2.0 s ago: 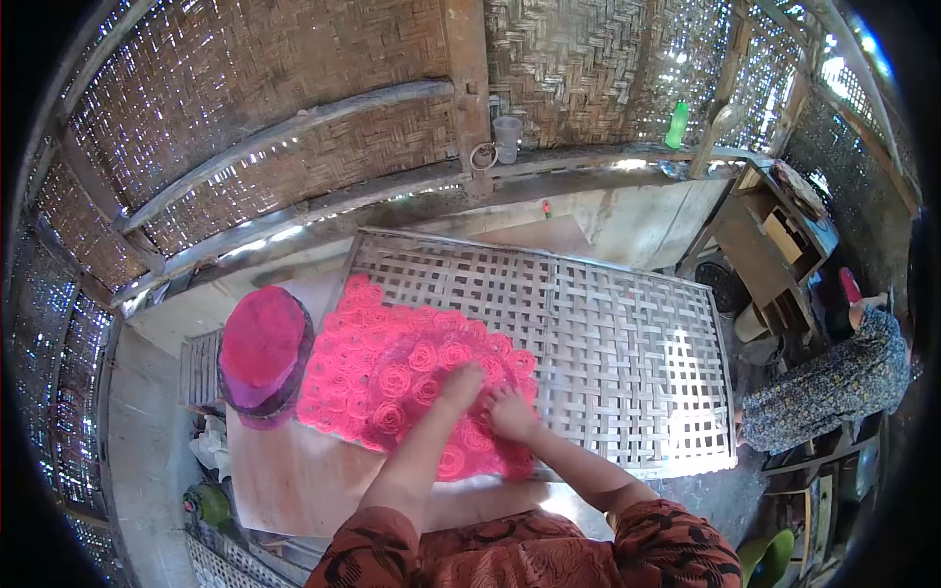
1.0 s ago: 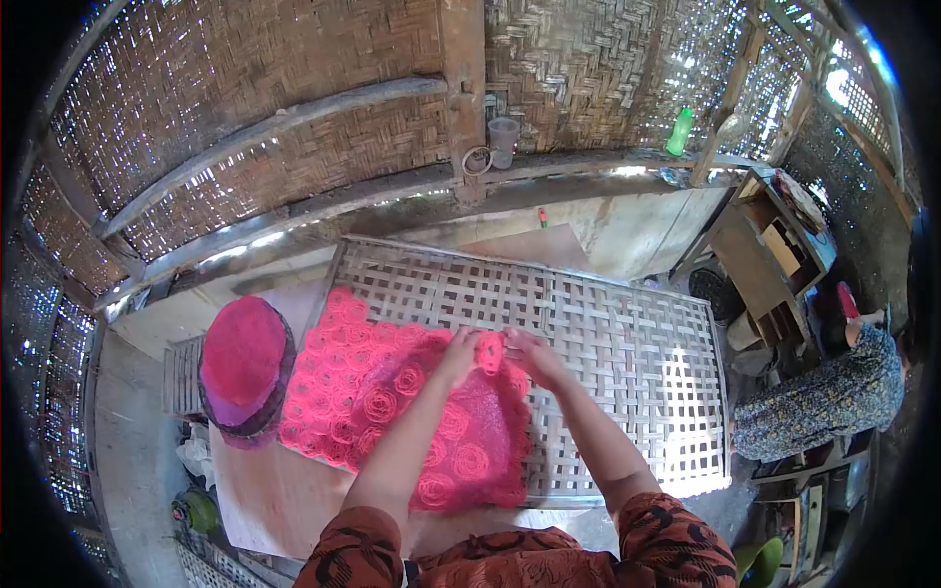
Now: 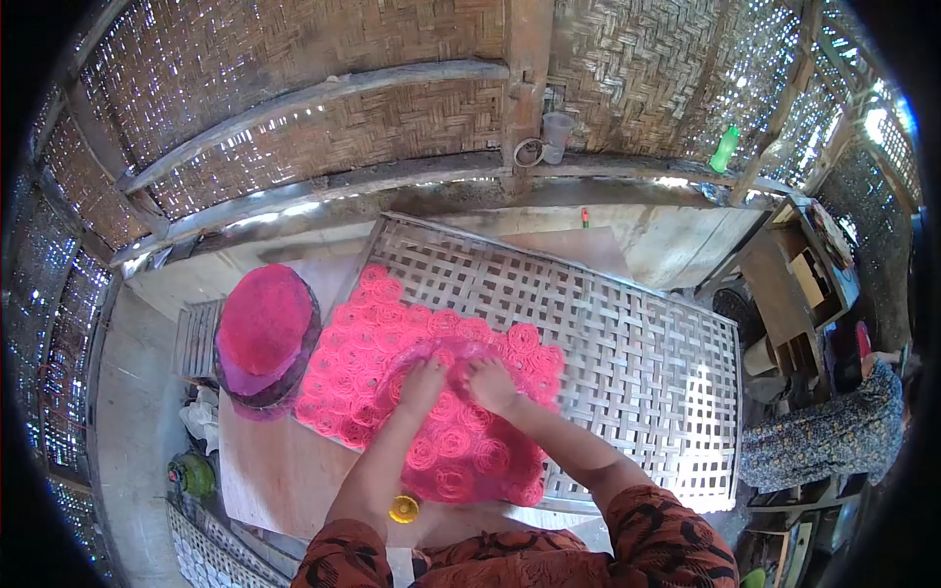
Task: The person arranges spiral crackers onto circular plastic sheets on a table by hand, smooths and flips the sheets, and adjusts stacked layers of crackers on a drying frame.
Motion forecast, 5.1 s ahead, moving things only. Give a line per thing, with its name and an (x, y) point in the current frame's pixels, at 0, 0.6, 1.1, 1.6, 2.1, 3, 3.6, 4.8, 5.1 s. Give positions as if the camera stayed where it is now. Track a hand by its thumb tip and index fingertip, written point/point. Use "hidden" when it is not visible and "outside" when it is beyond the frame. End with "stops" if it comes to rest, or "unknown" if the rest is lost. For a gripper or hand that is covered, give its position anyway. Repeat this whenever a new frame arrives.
pink spiral cracker: (468, 375) (500, 315) (501, 320) (500, 321) (500, 322) (500, 322) hidden hidden hidden
pink spiral cracker: hidden (404, 340) (457, 358) (504, 319) (523, 317) (523, 317) hidden hidden hidden
pink spiral cracker: hidden hidden hidden hidden hidden (513, 362) (545, 311) (552, 317) (552, 317)
pink spiral cracker: hidden hidden hidden hidden hidden hidden hidden (475, 422) (548, 460)
left hand: (441, 381)/(438, 369) (384, 333)/(387, 328) (451, 351)/(454, 343) (387, 392)/(384, 382) (405, 406)/(402, 397) (490, 339)/(495, 335) (418, 397)/(420, 387) (459, 404)/(462, 399) (543, 439)/(546, 436)
right hand: (466, 384)/(470, 373) (513, 304)/(513, 300) (513, 318)/(513, 312) (517, 323)/(515, 317) (437, 410)/(440, 397) (536, 343)/(530, 336) (555, 313)/(552, 299) (569, 474)/(569, 459) (577, 481)/(581, 459)

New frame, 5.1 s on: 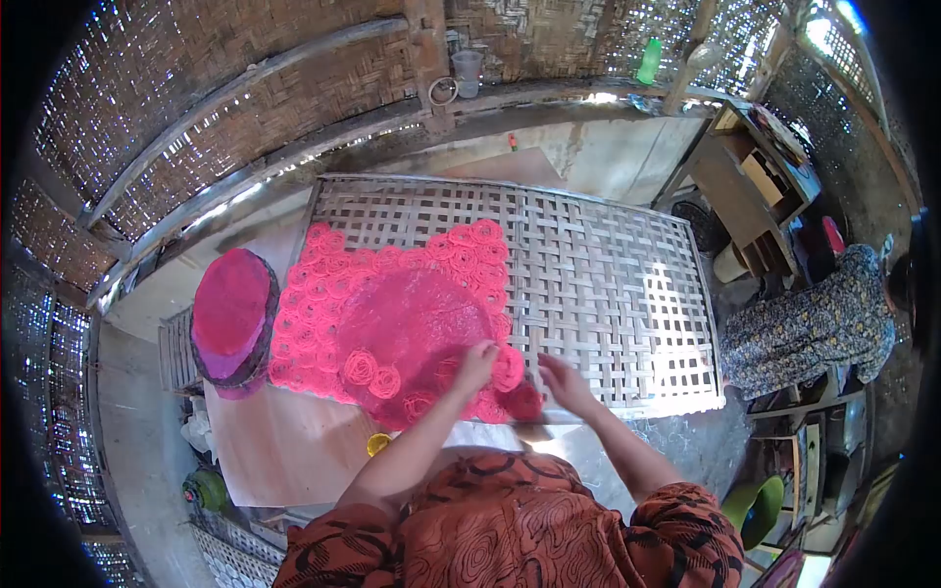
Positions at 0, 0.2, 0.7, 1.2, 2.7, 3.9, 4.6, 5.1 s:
pink spiral cracker: (506, 367) (528, 367) (509, 373) (521, 376) hidden hidden hidden hidden
pink spiral cracker: (360, 367) (360, 367) (360, 367) (360, 367) (360, 367) (400, 322) (516, 276) (509, 278)
pink spiral cracker: (384, 381) (384, 381) (384, 381) (384, 381) (384, 381) (512, 304) stops
left hand: (494, 346)/(499, 344) (503, 346)/(509, 340) (434, 422)/(426, 408) (431, 416)/(425, 406) (342, 371)/(341, 360) (387, 307)/(389, 302) (478, 371)/(467, 358) (452, 355)/(450, 355)
right hand: (537, 382)/(537, 361) (541, 363)/(534, 358) (510, 380)/(503, 362) (449, 387)/(451, 379) (488, 325)/(480, 316) (517, 299)/(523, 278) (524, 268)/(522, 261) (493, 337)/(489, 331)

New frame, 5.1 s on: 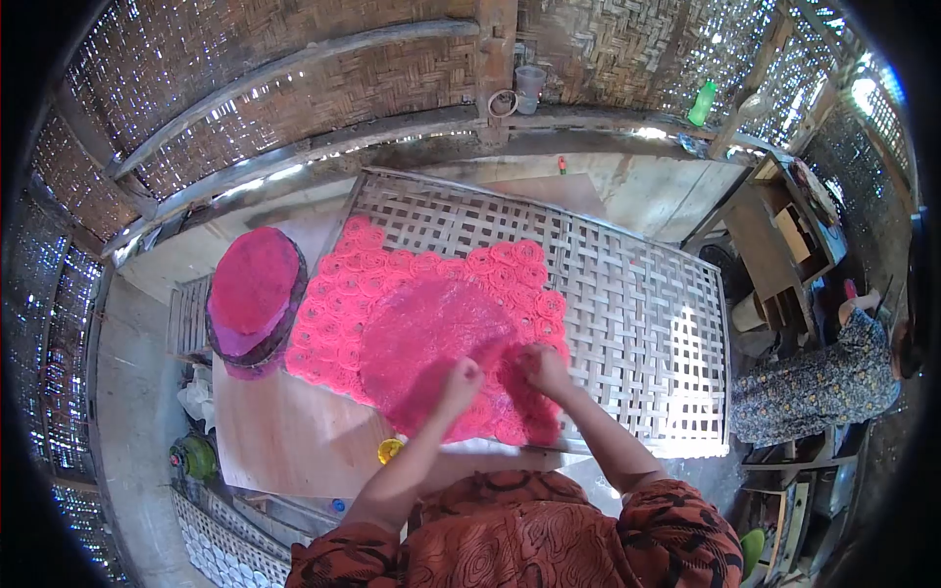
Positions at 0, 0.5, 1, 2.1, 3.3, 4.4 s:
round pink plastic sheet: (440, 356) (315, 321) (269, 308) stops
left hand: (483, 374)/(480, 373) (251, 310)/(253, 309) (314, 310)/(305, 303) (396, 333)/(391, 321) (472, 293)/(472, 287) (373, 290)/(374, 287)
right hand: (526, 362)/(522, 354) (514, 374)/(517, 364) (475, 348)/(483, 337) (459, 312)/(461, 307) (514, 278)/(513, 267) (443, 353)/(450, 344)

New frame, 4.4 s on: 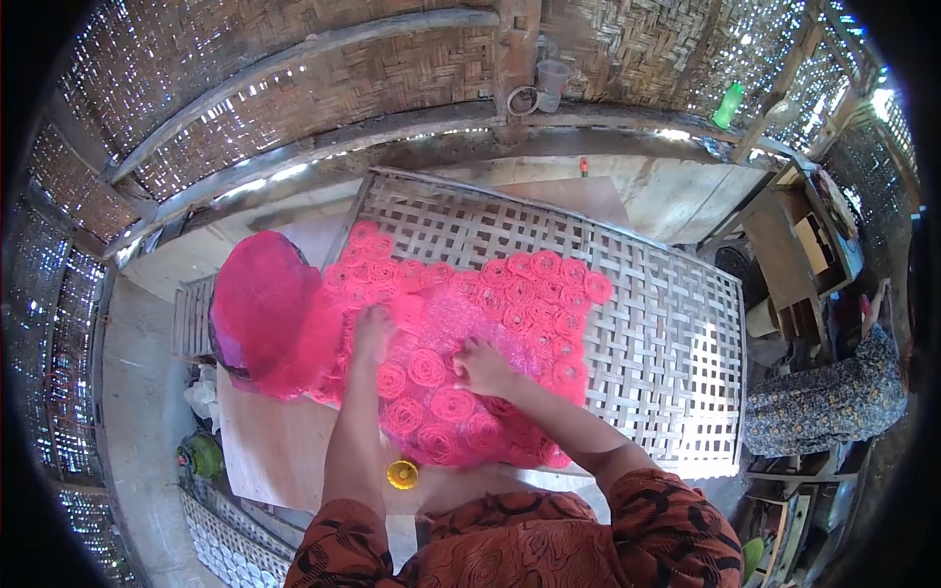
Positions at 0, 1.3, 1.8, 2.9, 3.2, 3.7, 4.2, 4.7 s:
pink spiral cracker: hidden (545, 396) (605, 341) (605, 352) (605, 352) hidden hidden hidden
left hand: (381, 308)/(383, 305) (516, 371)/(522, 365) (416, 370)/(411, 360) (396, 358)/(399, 354) (418, 374)/(421, 368) (442, 402)/(445, 397) (547, 430)/(549, 426) (471, 428)/(472, 414)
right hand: (458, 380)/(464, 370) (565, 376)/(556, 364) (608, 337)/(610, 328) (518, 404)/(518, 395) (516, 421)/(519, 409) (604, 425)/(605, 413) (596, 459)/(605, 435) (603, 432)/(601, 419)

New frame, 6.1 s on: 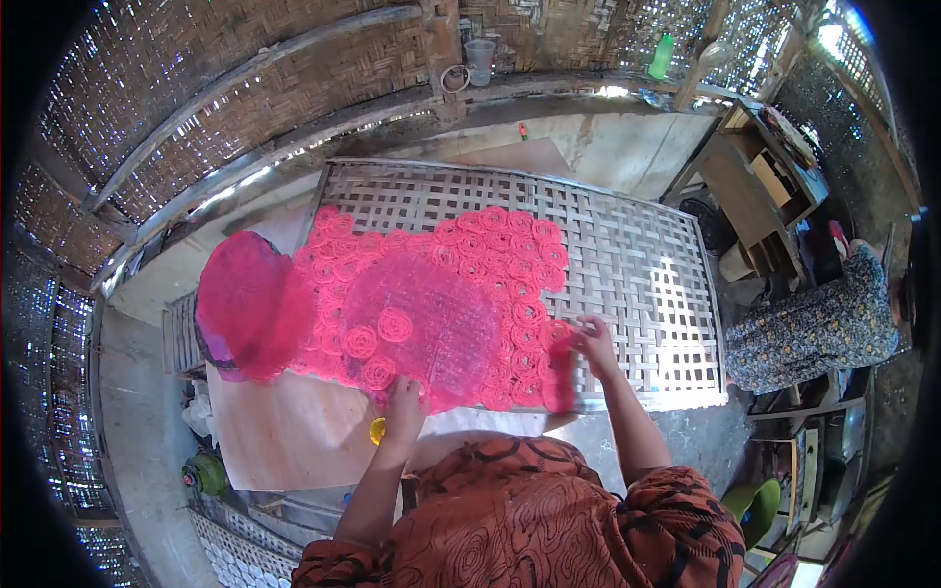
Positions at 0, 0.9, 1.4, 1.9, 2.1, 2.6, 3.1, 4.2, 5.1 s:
round pink plastic sheet: (421, 329) (397, 322) (432, 329) (432, 329) (438, 331) (474, 317) (484, 322) (515, 325) (255, 250)
pink spiral cracker: hidden hidden (447, 352) (552, 297) (550, 299) hidden hidden hidden hidden
pink spiral cracker: hidden hidden hidden (410, 380) (410, 379) (497, 375) (502, 369) (514, 364) (583, 369)
left hand: (428, 398)/(419, 392) (438, 397)/(434, 387) (417, 347)/(420, 339) (365, 348)/(356, 343) (373, 338)/(376, 332) (436, 330)/(461, 321) (441, 332)/(466, 320) (501, 368)/(503, 357) (192, 272)/(203, 259)
right hand: (576, 333)/(578, 319) (357, 343)/(360, 339) (451, 347)/(446, 341) (558, 291)/(554, 287) (553, 297)/(561, 278) (549, 293)/(543, 296) (590, 319)/(592, 311) (595, 386)/(600, 373) (599, 358)/(595, 349)

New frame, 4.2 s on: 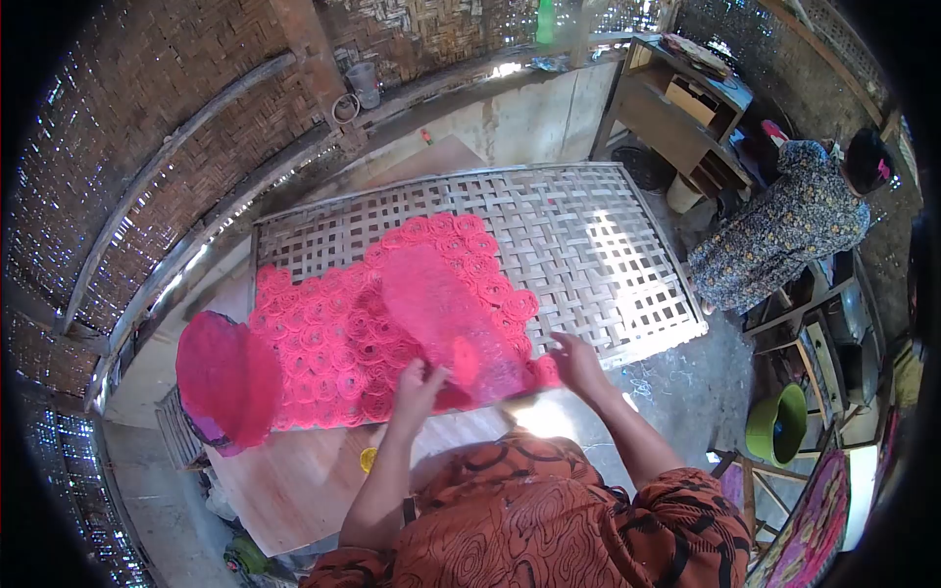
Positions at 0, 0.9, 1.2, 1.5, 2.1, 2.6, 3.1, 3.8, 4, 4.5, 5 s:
round pink plastic sheet: (229, 382) (229, 382) (229, 382) (229, 382) (172, 403) (166, 393) hidden hidden hidden hidden hidden
round pink plastic sheet: (448, 323) (206, 326) (161, 371) (210, 384) (188, 369) hidden hidden hidden hidden hidden hidden
pink spiral cracker: (462, 360) (544, 344) hidden hidden hidden hidden hidden hidden hidden hidden hidden
left hand: (444, 368)/(444, 358) (159, 362)/(165, 348) (186, 415)/(190, 409) (219, 434)/(223, 439) (189, 403)/(187, 402) (201, 425)/(194, 422) (291, 400)/(263, 382) (738, 547)/(749, 540) (793, 531)/(800, 525) unknown
right hand: (550, 357)/(553, 344) (551, 329)/(546, 322) (521, 328)/(516, 316) (486, 338)/(482, 326) (438, 395)/(439, 385) (433, 458)/(434, 449) (531, 569)/(534, 562) outside outside unknown

